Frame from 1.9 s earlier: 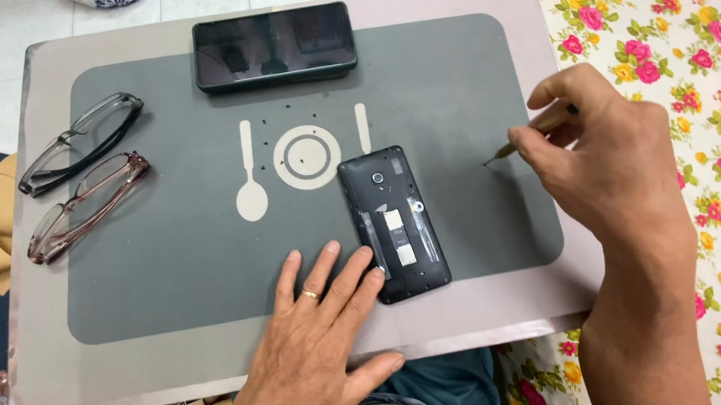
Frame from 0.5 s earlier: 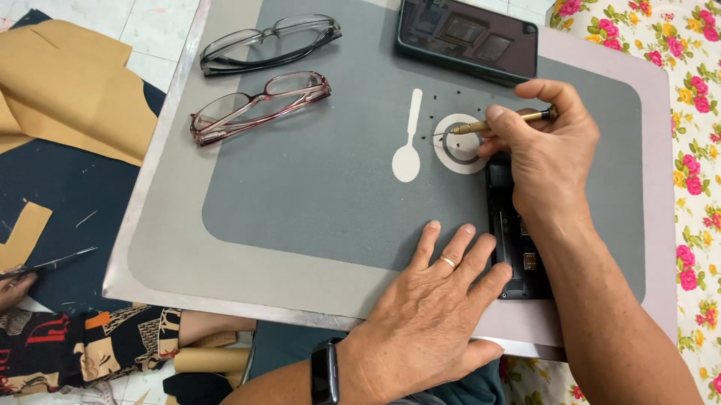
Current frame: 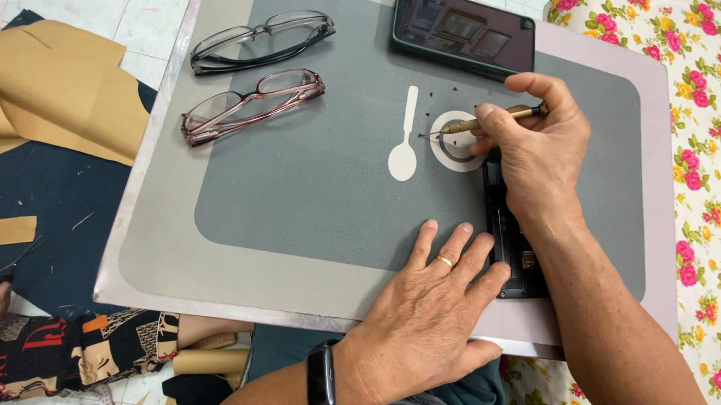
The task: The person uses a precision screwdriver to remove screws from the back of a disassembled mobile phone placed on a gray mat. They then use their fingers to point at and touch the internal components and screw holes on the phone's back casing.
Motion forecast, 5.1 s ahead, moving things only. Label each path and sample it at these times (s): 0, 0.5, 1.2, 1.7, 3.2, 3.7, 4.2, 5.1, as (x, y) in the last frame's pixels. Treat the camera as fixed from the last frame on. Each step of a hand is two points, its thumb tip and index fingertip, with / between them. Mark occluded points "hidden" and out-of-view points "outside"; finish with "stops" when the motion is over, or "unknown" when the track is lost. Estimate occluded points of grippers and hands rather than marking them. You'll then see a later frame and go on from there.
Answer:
gold precision screwdriver: (488, 121) (557, 169) (595, 321) (586, 319) (581, 317) (586, 322) stops
left hand: (493, 349)/(498, 270) (499, 348)/(507, 265) (496, 345)/(506, 264) (494, 346)/(507, 265) (495, 347)/(505, 267) (496, 347)/(504, 267) (492, 348)/(510, 275) (488, 346)/(510, 282)
right hand: (481, 108)/(504, 88) (550, 153)/(594, 125) (581, 305)/(629, 293) (573, 304)/(618, 294) (582, 310)/(625, 295) (580, 318)/(627, 301) (579, 321)/(632, 306) (585, 317)/(634, 303)

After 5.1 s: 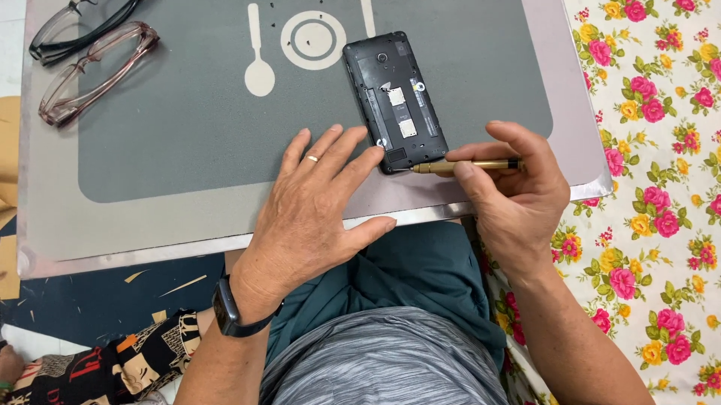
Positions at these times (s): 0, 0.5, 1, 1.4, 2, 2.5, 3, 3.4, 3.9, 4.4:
right hand: (461, 162)/(490, 126) (459, 170)/(491, 128) (457, 172)/(487, 136) (454, 176)/(483, 141) (454, 179)/(479, 150) (454, 180)/(479, 156) (461, 164)/(486, 137) (466, 158)/(484, 142) (461, 152)/(477, 140) (459, 152)/(472, 139)

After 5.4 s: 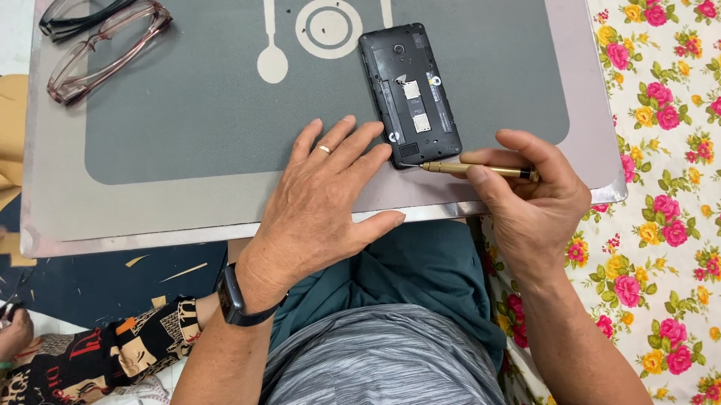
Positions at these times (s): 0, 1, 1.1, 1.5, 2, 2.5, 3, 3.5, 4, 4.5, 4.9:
gold precision screwdriver: (472, 169) (471, 165) (471, 166) (474, 166) (472, 165) (471, 167) (468, 169) (450, 164) (427, 150) (404, 136) (394, 148)
right hand: (473, 165)/(498, 134) (476, 160)/(496, 133) (475, 161)/(495, 134) (477, 165)/(502, 132) (473, 164)/(500, 132) (471, 171)/(497, 135) (472, 170)/(494, 143) (452, 163)/(432, 136) (383, 126)/(381, 121) (383, 143)/(356, 98) (392, 151)/(336, 117)

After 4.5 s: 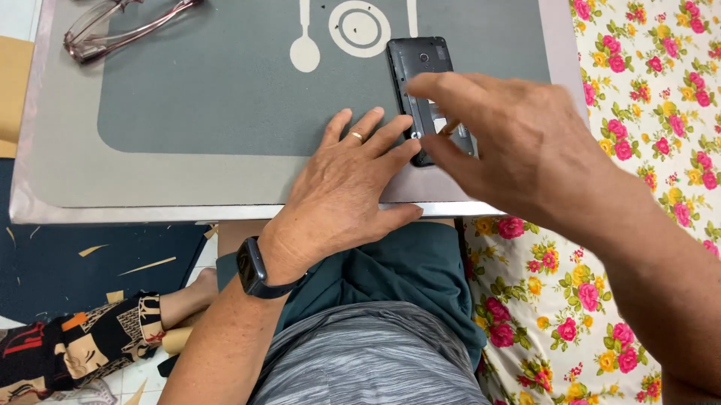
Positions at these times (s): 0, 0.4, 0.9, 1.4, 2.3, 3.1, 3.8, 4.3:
gold precision screwdriver: (448, 128) (440, 137) (452, 128) (456, 134) (576, 128) (552, 148) (465, 138) (463, 140)
black phone with back cover removed: (428, 99) (428, 99) (428, 99) (428, 99) (463, 110) (440, 100) (425, 97) (425, 97)
left hand: (418, 212)/(417, 142) (418, 215)/(417, 139) (418, 213)/(421, 141) (419, 212)/(418, 140) (479, 178)/(476, 130) (474, 171)/(484, 141) (420, 223)/(404, 135) (406, 229)/(410, 136)
right hand: (426, 133)/(410, 88) (435, 141)/(392, 103) (417, 127)/(411, 84) (439, 121)/(413, 104) (599, 130)/(619, 106) (576, 125)/(580, 97) (471, 113)/(471, 102) (469, 114)/(469, 110)

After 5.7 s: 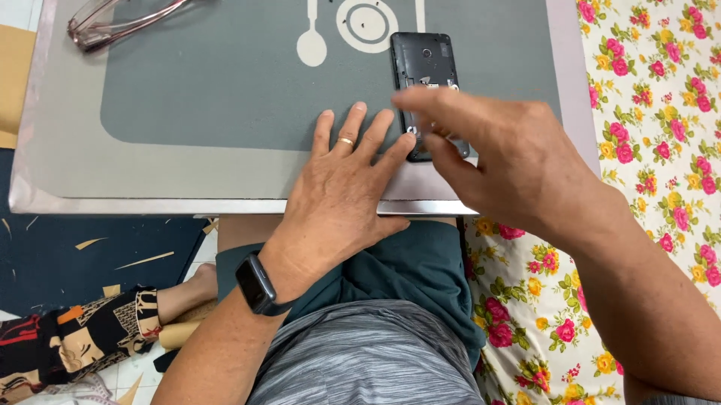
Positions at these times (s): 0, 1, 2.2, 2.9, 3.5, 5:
right hand: (434, 133)/(401, 105) (436, 130)/(410, 99) (424, 108)/(422, 90) (455, 107)/(418, 89) (432, 118)/(419, 82) (444, 146)/(403, 109)

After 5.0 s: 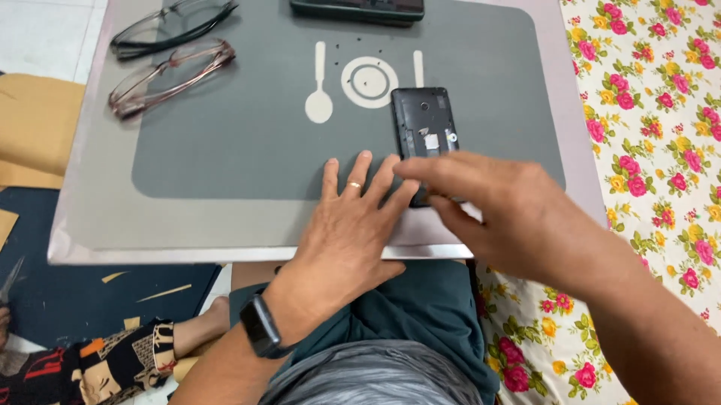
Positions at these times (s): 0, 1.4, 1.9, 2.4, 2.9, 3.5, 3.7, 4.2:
gold precision screwdriver: (434, 196) hidden hidden (448, 173) (443, 186) (443, 180) (435, 185) hidden
right hand: (439, 200)/(398, 169) (431, 181)/(406, 180) (423, 171)/(420, 173) (429, 174)/(410, 134) (453, 176)/(409, 140) (445, 170)/(411, 141) (429, 160)/(419, 143) (431, 160)/(393, 160)

